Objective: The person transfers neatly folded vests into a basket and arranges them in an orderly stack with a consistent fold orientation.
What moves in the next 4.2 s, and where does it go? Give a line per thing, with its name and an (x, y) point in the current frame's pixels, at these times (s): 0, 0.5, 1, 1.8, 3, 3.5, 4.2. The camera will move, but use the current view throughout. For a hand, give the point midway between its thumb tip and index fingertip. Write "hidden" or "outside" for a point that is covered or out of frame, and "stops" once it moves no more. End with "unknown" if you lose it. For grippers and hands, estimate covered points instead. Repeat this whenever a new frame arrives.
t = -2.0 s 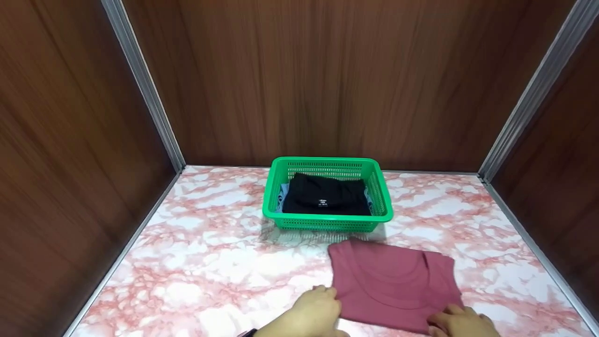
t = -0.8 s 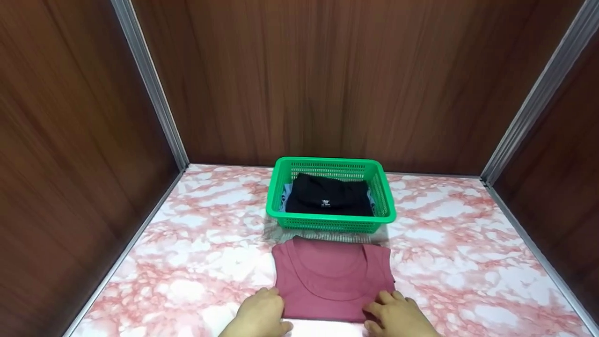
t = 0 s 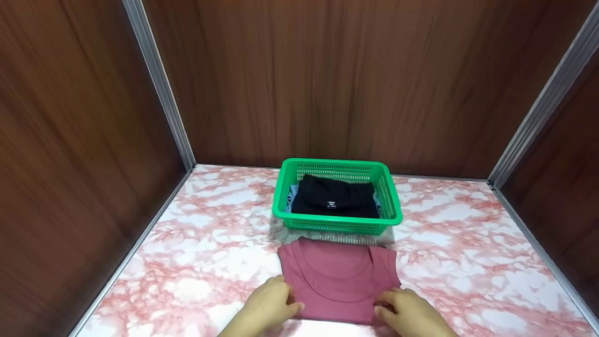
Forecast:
left hand: (302, 304) (287, 278) (292, 272) (295, 271) (300, 270) (307, 265) (304, 257)
right hand: (378, 305) (403, 272) (400, 280) (394, 278) (390, 276) (388, 273) (390, 265)

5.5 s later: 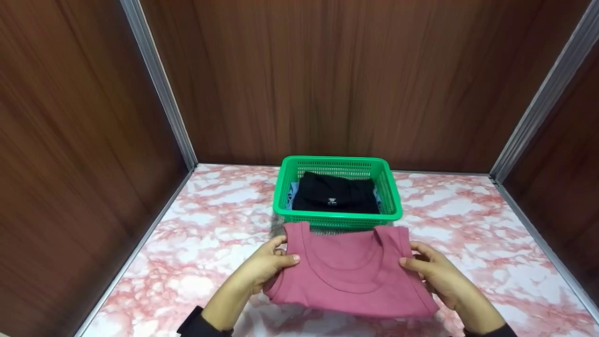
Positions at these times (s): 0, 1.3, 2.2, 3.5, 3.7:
folded dusty-pink vest: (349, 272) (349, 245) (345, 216) (341, 191) (339, 189)
left hand: (302, 245) (301, 219) (298, 192) (298, 171) (297, 170)
right hand: (401, 248) (405, 221) (400, 195) (391, 171) (389, 170)

